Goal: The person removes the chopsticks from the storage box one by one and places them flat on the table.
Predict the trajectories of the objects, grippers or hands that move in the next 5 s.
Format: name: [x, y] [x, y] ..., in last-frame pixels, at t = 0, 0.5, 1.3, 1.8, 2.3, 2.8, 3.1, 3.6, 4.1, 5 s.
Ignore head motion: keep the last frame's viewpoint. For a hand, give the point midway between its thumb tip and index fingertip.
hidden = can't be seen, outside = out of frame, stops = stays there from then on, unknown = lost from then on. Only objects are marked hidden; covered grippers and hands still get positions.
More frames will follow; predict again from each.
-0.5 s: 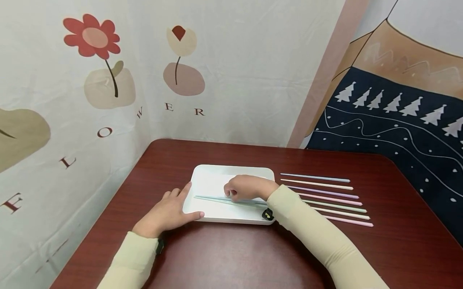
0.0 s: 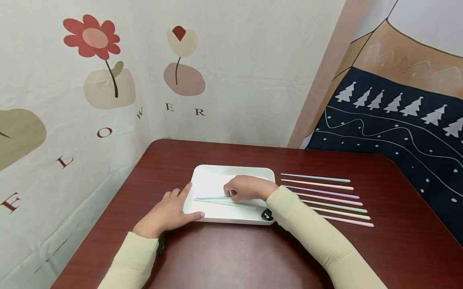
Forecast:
light blue chopstick: [233, 197] [232, 193] [234, 187] [248, 186] [266, 190] [288, 197] [299, 201] [315, 210] [325, 215] [329, 225]
right hand: [227, 198] [226, 193] [228, 188] [241, 186] [259, 191] [280, 199] [291, 203] [307, 212] [317, 217] [321, 225]

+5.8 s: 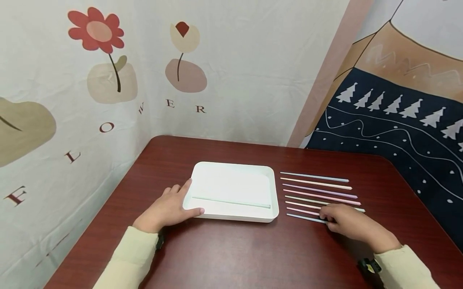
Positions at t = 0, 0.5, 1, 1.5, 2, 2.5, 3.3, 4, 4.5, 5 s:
light green chopstick: [231, 202] [231, 202] [231, 202] [231, 202] [231, 202] [231, 202] [231, 202] [230, 198] [229, 193] [233, 187]
right hand: [318, 223] [303, 211] [281, 197] [259, 187] [238, 188] [223, 196] [221, 202] [224, 198] [222, 194] [225, 188]

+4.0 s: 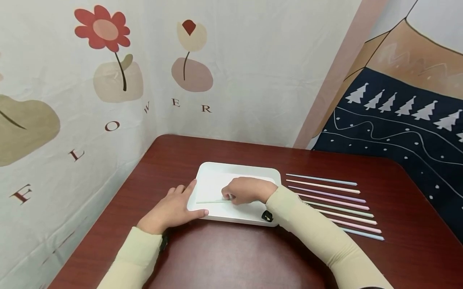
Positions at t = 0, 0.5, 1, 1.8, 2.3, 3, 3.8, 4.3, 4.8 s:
light green chopstick: [234, 200] [234, 194] [238, 188] [261, 188] [280, 195] [309, 206] [335, 228] [338, 235] [338, 236]
right hand: [229, 200] [227, 196] [229, 190] [252, 190] [273, 198] [301, 209] [326, 228] [329, 236] [327, 235]

